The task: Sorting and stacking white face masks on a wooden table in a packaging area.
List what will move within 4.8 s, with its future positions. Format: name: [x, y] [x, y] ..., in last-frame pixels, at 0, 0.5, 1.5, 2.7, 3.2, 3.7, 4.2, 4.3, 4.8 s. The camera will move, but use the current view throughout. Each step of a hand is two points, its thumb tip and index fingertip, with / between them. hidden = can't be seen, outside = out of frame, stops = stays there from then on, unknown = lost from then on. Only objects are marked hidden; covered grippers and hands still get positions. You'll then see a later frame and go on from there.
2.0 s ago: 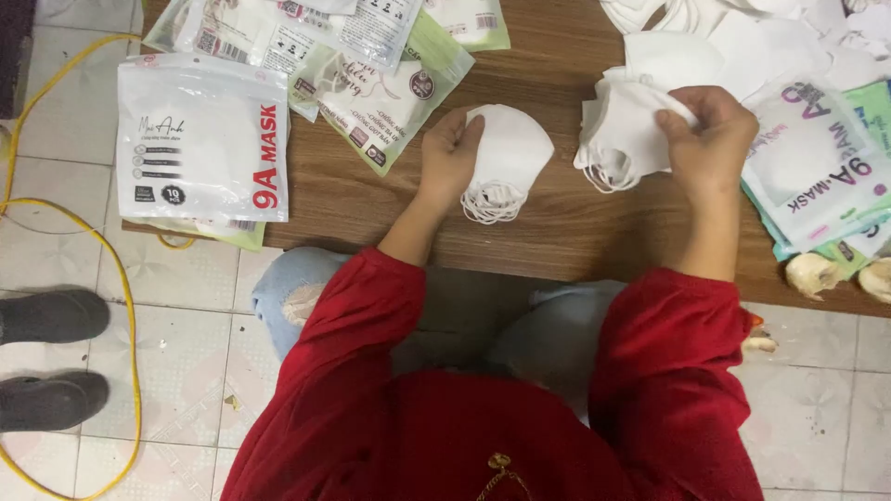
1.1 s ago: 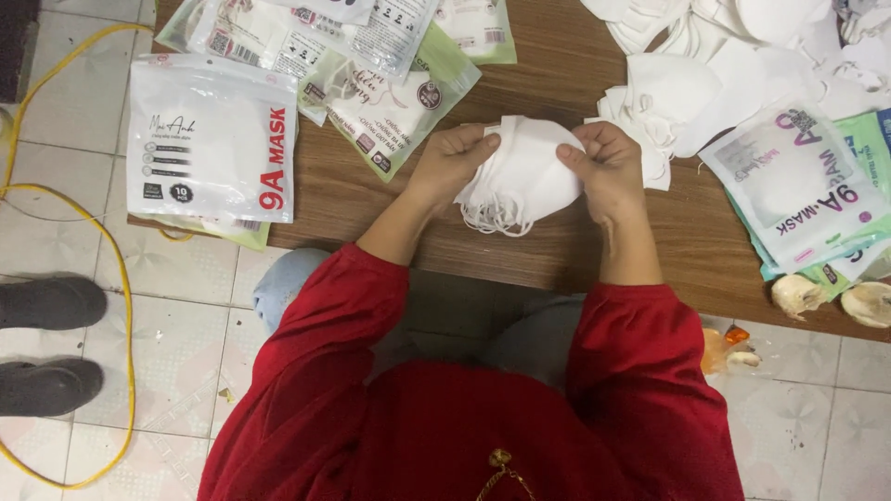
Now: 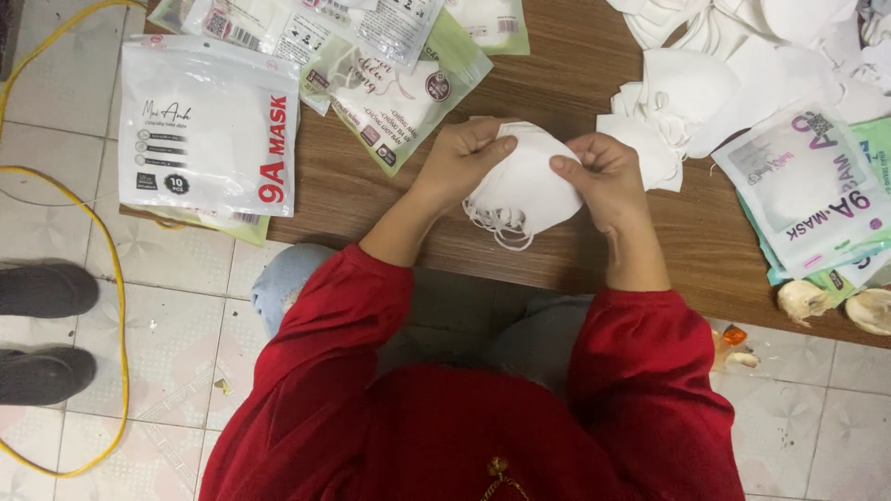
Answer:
stack of white face masks: [499, 172] [502, 173] [636, 136] [640, 146] stops
stack of white face masks: hidden hidden [508, 146] [515, 172] [527, 166] [527, 161] stops
white face mask: [526, 178] [466, 85] [511, 140] hidden hidden hidden hidden hidden hidden
white face mask: hidden hidden [641, 121] [528, 175] [532, 164] [531, 157] stops
left hand: [511, 140]/[518, 129] [418, 65]/[431, 49] [474, 107]/[477, 106] [515, 141]/[515, 128] [513, 158]/[506, 79] [501, 148]/[519, 130] stops
right hand: [553, 161]/[566, 155] [540, 149]/[563, 126] [638, 146]/[673, 107] [540, 157]/[548, 157] [543, 168]/[552, 144] [625, 143]/[673, 112] [624, 148]/[662, 132] [626, 149]/[661, 134] [653, 139]/[675, 132]

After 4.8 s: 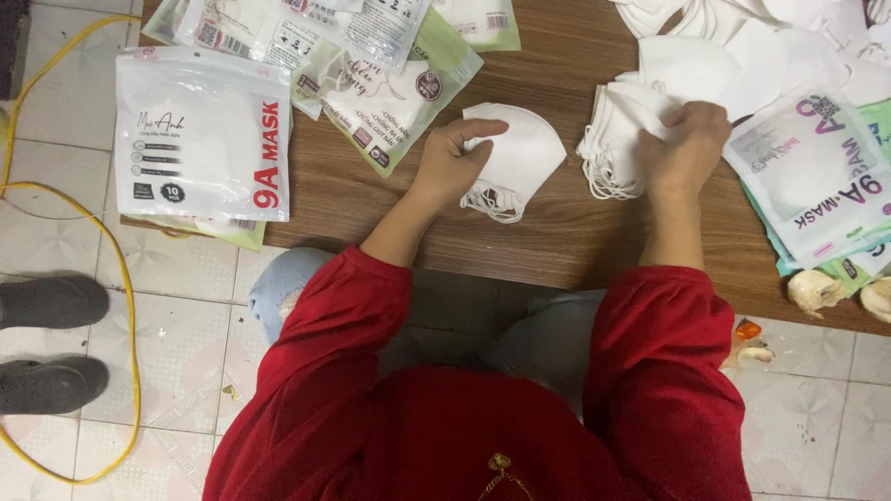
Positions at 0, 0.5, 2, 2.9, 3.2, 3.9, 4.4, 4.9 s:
white face mask: [635, 122] [618, 122] [514, 153] hidden hidden hidden hidden hidden
white face mask: hidden hidden [627, 126] [527, 160] [518, 163] [515, 152] stops
left hand: [488, 146]/[506, 127] [489, 136]/[493, 121] [490, 136]/[494, 130] [492, 124]/[501, 134] [498, 129]/[503, 136] [489, 125]/[498, 132] stops
right hand: [648, 131]/[670, 124] [641, 124]/[651, 112] [627, 141]/[683, 100] [552, 140]/[566, 135] [537, 146]/[548, 139] [621, 143]/[673, 108] [635, 141]/[668, 111] [635, 141]/[665, 113]

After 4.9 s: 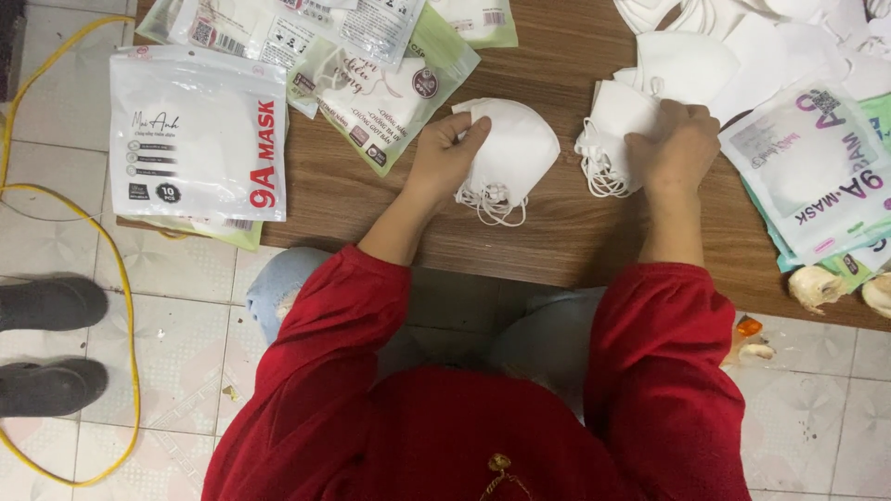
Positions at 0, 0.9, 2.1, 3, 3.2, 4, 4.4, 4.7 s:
white face mask: [624, 122] [589, 131] [514, 152] hidden hidden hidden hidden hidden
white face mask: hidden hidden [619, 125] [559, 157] [529, 165] [519, 158] [519, 158] [507, 151]
left hand: [484, 118]/[494, 125] [484, 118]/[489, 122] [494, 130]/[500, 132] [498, 132]/[503, 129] [498, 130]/[502, 133] [499, 134]/[502, 134] [496, 130]/[500, 131] [491, 129]/[487, 126]
right hand: [635, 138]/[665, 110] [607, 128]/[612, 118] [618, 142]/[662, 107] [574, 141]/[586, 124] [548, 149]/[562, 139] [620, 144]/[662, 111] [631, 136]/[654, 110] [644, 112]/[652, 110]

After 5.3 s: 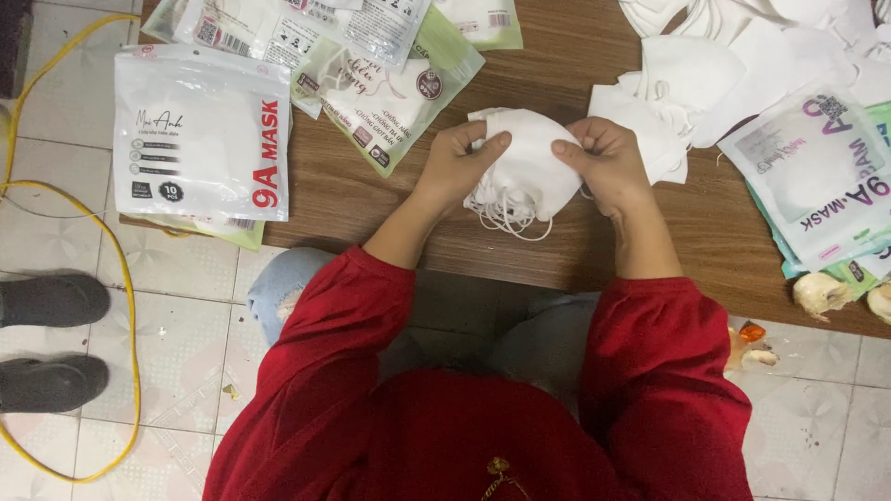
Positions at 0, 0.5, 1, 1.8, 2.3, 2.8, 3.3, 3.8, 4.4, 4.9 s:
stack of white face masks: [515, 164] [518, 161] [518, 162] [514, 163] [512, 162] [519, 167] [507, 165] [519, 172] [498, 132] [495, 134]
white face mask: hidden [614, 126] [614, 125] [537, 157] [521, 158] [526, 162] [512, 160] hidden hidden hidden
white face mask: hidden hidden hidden hidden [606, 138] [618, 139] [599, 140] [531, 170] [500, 121] [498, 125]
left hand: [513, 136]/[511, 135] [503, 131]/[505, 132] [503, 132]/[504, 132] [499, 131]/[503, 134] [506, 135]/[502, 135] [505, 133]/[504, 132] [501, 136]/[502, 134] [509, 140]/[508, 140] [460, 104]/[447, 81] [461, 109]/[452, 91]
right hand: [553, 145]/[562, 138] [635, 134]/[661, 108] [627, 149]/[660, 117] [559, 146]/[571, 137] [613, 125]/[606, 121] [630, 149]/[662, 127] [617, 130]/[634, 120] [559, 142]/[566, 137] [530, 164]/[547, 122] [610, 148]/[643, 99]

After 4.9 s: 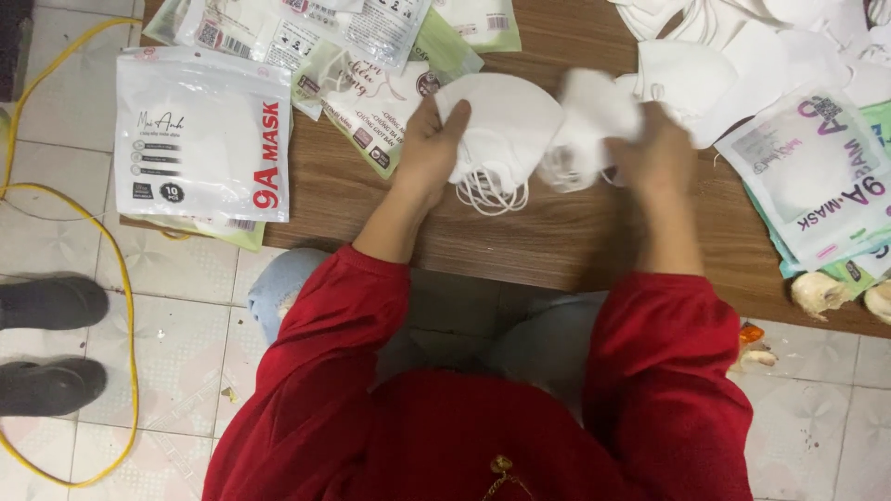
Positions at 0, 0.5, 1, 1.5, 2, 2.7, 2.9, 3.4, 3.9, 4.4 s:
stack of white face masks: [498, 135] [510, 157] [511, 156] [499, 151] [507, 156] [507, 158] [504, 157] [511, 165] stops
white face mask: [501, 127] [514, 151] [515, 150] [501, 144] hidden hidden hidden hidden hidden hidden
small stack of white face masks: [590, 125] [631, 124] stops
white face mask: hidden [643, 112] [644, 111] [591, 124] [513, 155] [512, 155] [509, 154] hidden hidden hidden
white face mask: hidden hidden hidden hidden hidden [633, 114] [629, 116] [525, 161] [510, 168] [509, 165]
left hand: [464, 110]/[456, 92] [480, 136]/[504, 124] [488, 138]/[507, 120] [498, 121]/[495, 115] [489, 126]/[497, 126] [482, 124]/[487, 124] [482, 125]/[485, 122] [493, 117]/[504, 132] [498, 127]/[503, 135] [489, 144]/[497, 119]
right hand: [612, 150]/[645, 101] [670, 142]/[695, 99] [664, 142]/[688, 112] [629, 122]/[630, 113] [620, 121]/[637, 100] [653, 130]/[677, 100] [658, 110]/[671, 108] [545, 145]/[562, 138] [521, 154]/[535, 145] [617, 139]/[661, 99]

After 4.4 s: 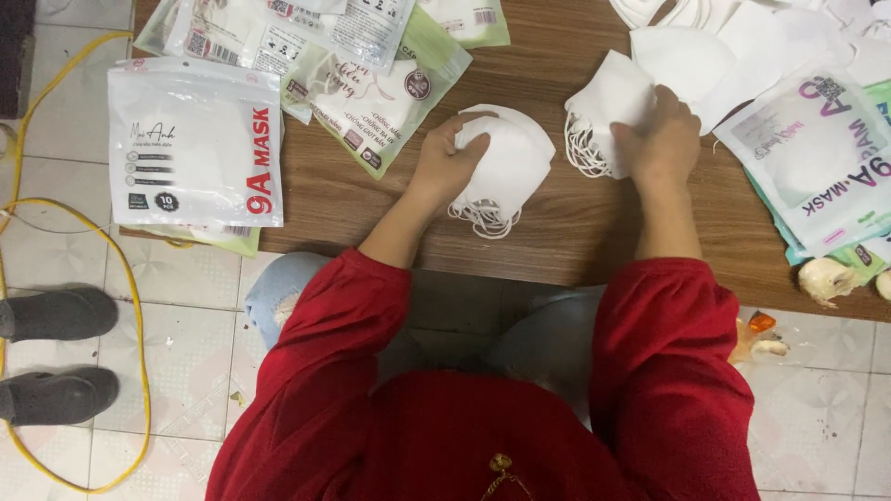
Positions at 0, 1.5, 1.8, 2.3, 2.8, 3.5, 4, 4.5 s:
stack of white face masks: [503, 164] [505, 166] [505, 167] [505, 167] [504, 165] [492, 166] [493, 142] [493, 147]
white face mask: [615, 100] [511, 160] [511, 162] [509, 161] hidden hidden hidden hidden
white face mask: hidden [615, 103] [615, 103] [615, 104] [514, 148] hidden hidden hidden
left hand: [484, 143]/[492, 117] [488, 139]/[488, 131] [488, 140]/[489, 132] [487, 140]/[489, 131] [470, 102]/[490, 123] [474, 117]/[465, 100] [440, 95]/[448, 97] [440, 108]/[456, 107]
right hand: [617, 132]/[661, 90] [613, 132]/[654, 95] [616, 132]/[661, 90] [619, 135]/[649, 101] [527, 159]/[544, 131] [502, 163]/[505, 132] [502, 181]/[512, 145] [502, 178]/[512, 151]

